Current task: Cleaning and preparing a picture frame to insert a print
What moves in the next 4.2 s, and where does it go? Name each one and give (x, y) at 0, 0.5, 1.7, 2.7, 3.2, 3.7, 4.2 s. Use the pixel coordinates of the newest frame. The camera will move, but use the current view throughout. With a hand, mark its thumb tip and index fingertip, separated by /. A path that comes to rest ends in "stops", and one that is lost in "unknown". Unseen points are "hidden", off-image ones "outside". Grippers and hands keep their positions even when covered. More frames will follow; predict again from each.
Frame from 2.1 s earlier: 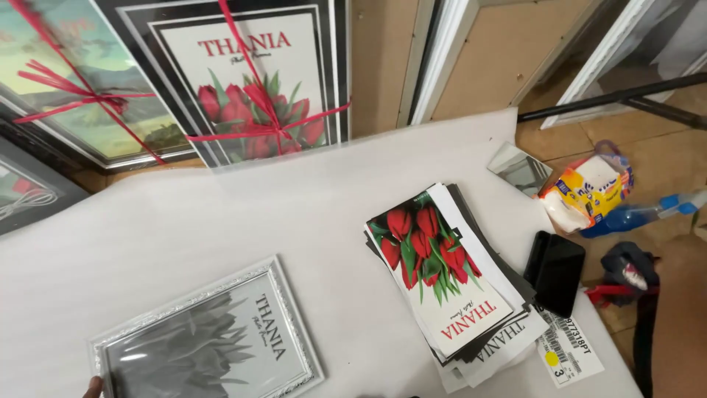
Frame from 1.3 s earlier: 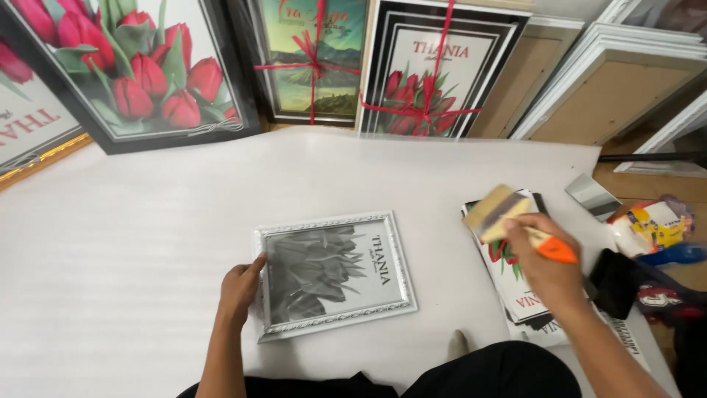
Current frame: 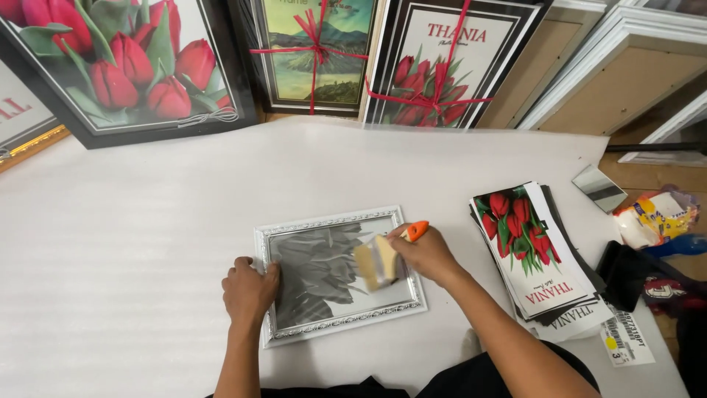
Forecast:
white and silver picture frame: (340, 275) (336, 275) (338, 269) (340, 270) (332, 266) (331, 261) (304, 252)
wooden paintbrush with orange tip: (388, 253) (359, 243) (372, 274) (454, 275) (430, 283) (437, 278) (452, 252)
left hand: (275, 266)/(252, 266) (274, 259)/(250, 261) (272, 256)/(254, 259) (270, 264)/(252, 270) (264, 259)/(255, 275) (254, 252)/(256, 272) (165, 279)/(204, 289)
right hand: (392, 243)/(387, 239) (371, 235)/(365, 234) (376, 261)/(372, 255) (417, 234)/(420, 241) (399, 248)/(408, 250) (401, 230)/(412, 240) (400, 203)/(398, 201)

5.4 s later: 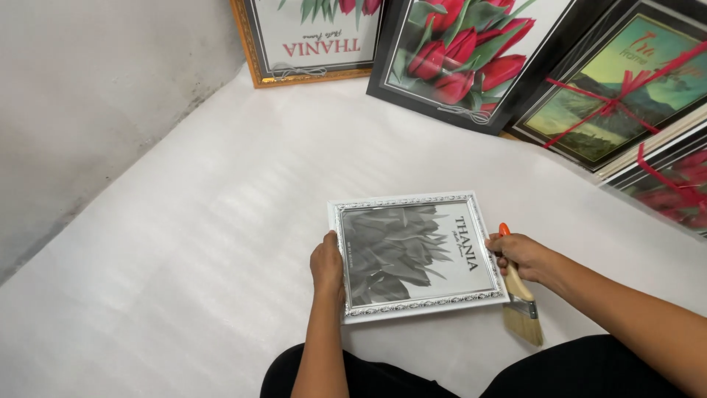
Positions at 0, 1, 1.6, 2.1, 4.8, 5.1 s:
white and silver picture frame: (415, 254) (407, 260) (402, 256) (401, 265) (392, 263) (395, 263)
wooden paintbrush with orange tip: (518, 294) (498, 296) (391, 271) (499, 240) (511, 262) (511, 262)
left hand: (332, 234)/(342, 248) (332, 238)/(341, 250) (333, 237)/(342, 251) (331, 241)/(335, 256) stops
right hand: (487, 246)/(484, 244) (472, 252)/(474, 253) (428, 265)/(416, 253) (525, 248)/(516, 240) unknown

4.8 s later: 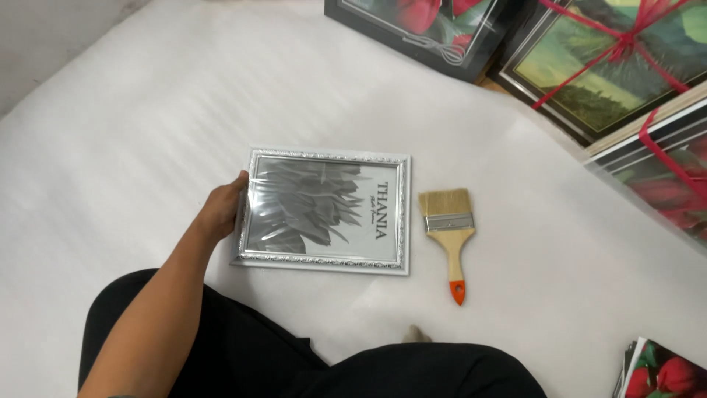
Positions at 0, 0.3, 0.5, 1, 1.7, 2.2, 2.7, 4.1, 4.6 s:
white and silver picture frame: (325, 210) (323, 211) (330, 213) (327, 207) (323, 206) (320, 207) (318, 209) (309, 208) (319, 204)
dark cloth with red print: hidden hidden hidden (521, 251) (258, 207) (351, 157) (330, 147) (316, 171) (280, 221)
left hand: (242, 171)/(252, 190) (246, 167)/(255, 190) (248, 173)/(255, 192) (237, 163)/(253, 183) (240, 164)/(262, 189) (239, 161)/(265, 188) (238, 163)/(262, 190) (236, 156)/(255, 183) (237, 156)/(254, 182)

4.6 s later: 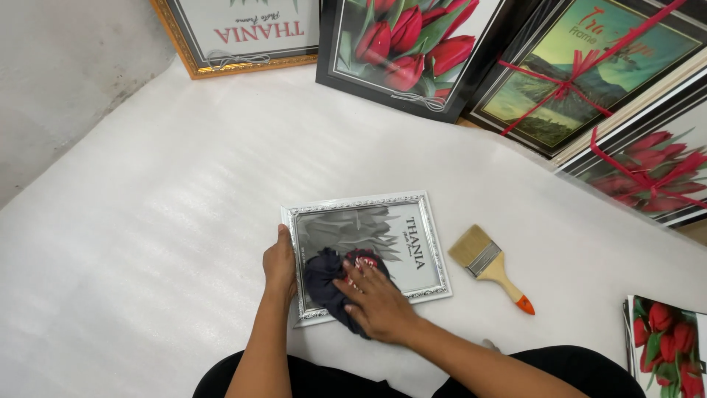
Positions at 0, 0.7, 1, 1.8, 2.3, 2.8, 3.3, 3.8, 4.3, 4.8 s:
white and silver picture frame: (365, 254) (358, 258) (363, 265) (375, 258) (383, 228) (393, 256) (403, 240) (403, 253) (399, 252) (389, 256)
dark cloth with red print: (340, 279) (360, 212) (427, 212) (515, 230) (515, 230) (515, 230) (515, 230) (515, 230) (515, 230) (502, 232)
left hand: (284, 226)/(293, 247) (282, 228)/(295, 249) (283, 229)/(296, 252) (265, 229)/(282, 246) (225, 227)/(267, 230) (234, 254)/(231, 206) (295, 247)/(290, 237) (306, 258)/(291, 254) (310, 254)/(285, 257) (312, 254)/(291, 261)
right hand: (351, 304)/(339, 276) (365, 230)/(356, 205) (450, 230)/(426, 211) (443, 222)/(438, 226) (476, 184)/(444, 188) (475, 234)/(453, 211) (455, 226)/(451, 184) (426, 241)/(438, 210) (423, 249)/(432, 221) (500, 223)/(503, 209)

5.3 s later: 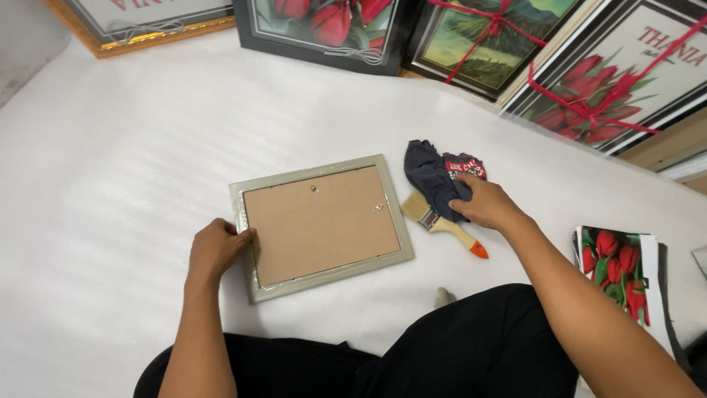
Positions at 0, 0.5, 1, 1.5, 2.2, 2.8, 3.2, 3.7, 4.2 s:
white and silver picture frame: (321, 226) (300, 232) (262, 207) (262, 207) (262, 207) (301, 226) (304, 227) stops
dark cloth with red print: (442, 177) (442, 179) (350, 194) (306, 219) (348, 200) (334, 243) (305, 294) (408, 263) (394, 196)
left hand: (251, 233)/(233, 239) (244, 231)/(227, 233) (310, 206)/(311, 198) (283, 203)/(295, 198) (310, 205)/(326, 202) (253, 251)/(243, 242) (250, 250)/(241, 238) (252, 250)/(237, 240) (251, 250)/(235, 235)
right hand: (451, 206)/(458, 184) (455, 182)/(453, 170) (390, 167)/(367, 148) (340, 202)/(349, 173) (358, 194)/(338, 170) (334, 251)/(333, 240) (317, 309)/(313, 291) (412, 266)/(416, 261) (394, 192)/(397, 187)

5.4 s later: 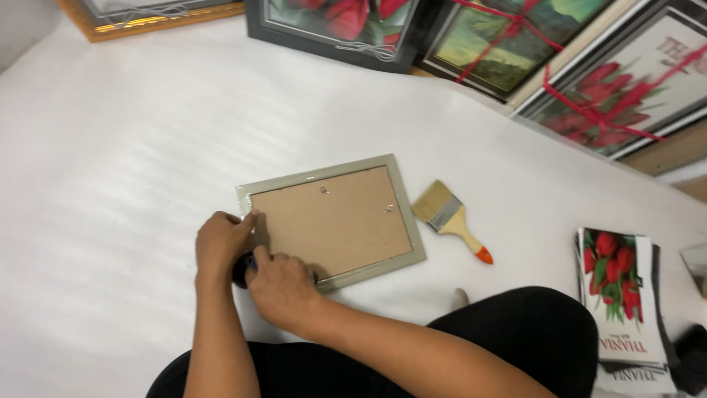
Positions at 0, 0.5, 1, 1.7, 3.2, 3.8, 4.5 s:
dark cloth with red print: (245, 271) (353, 281) (282, 263) (267, 234) (474, 219) stops
left hand: (257, 213)/(242, 231) (262, 223)/(236, 219) (262, 226)/(238, 222) (258, 216)/(240, 224) (253, 209)/(239, 205) (252, 210)/(249, 209) (252, 211)/(249, 210)
right hand: (267, 282)/(270, 278) (370, 285)/(367, 283) (309, 271)/(303, 264) (288, 241)/(285, 236) (416, 197)/(420, 195) (397, 207)/(394, 212) (395, 207)/(394, 211)

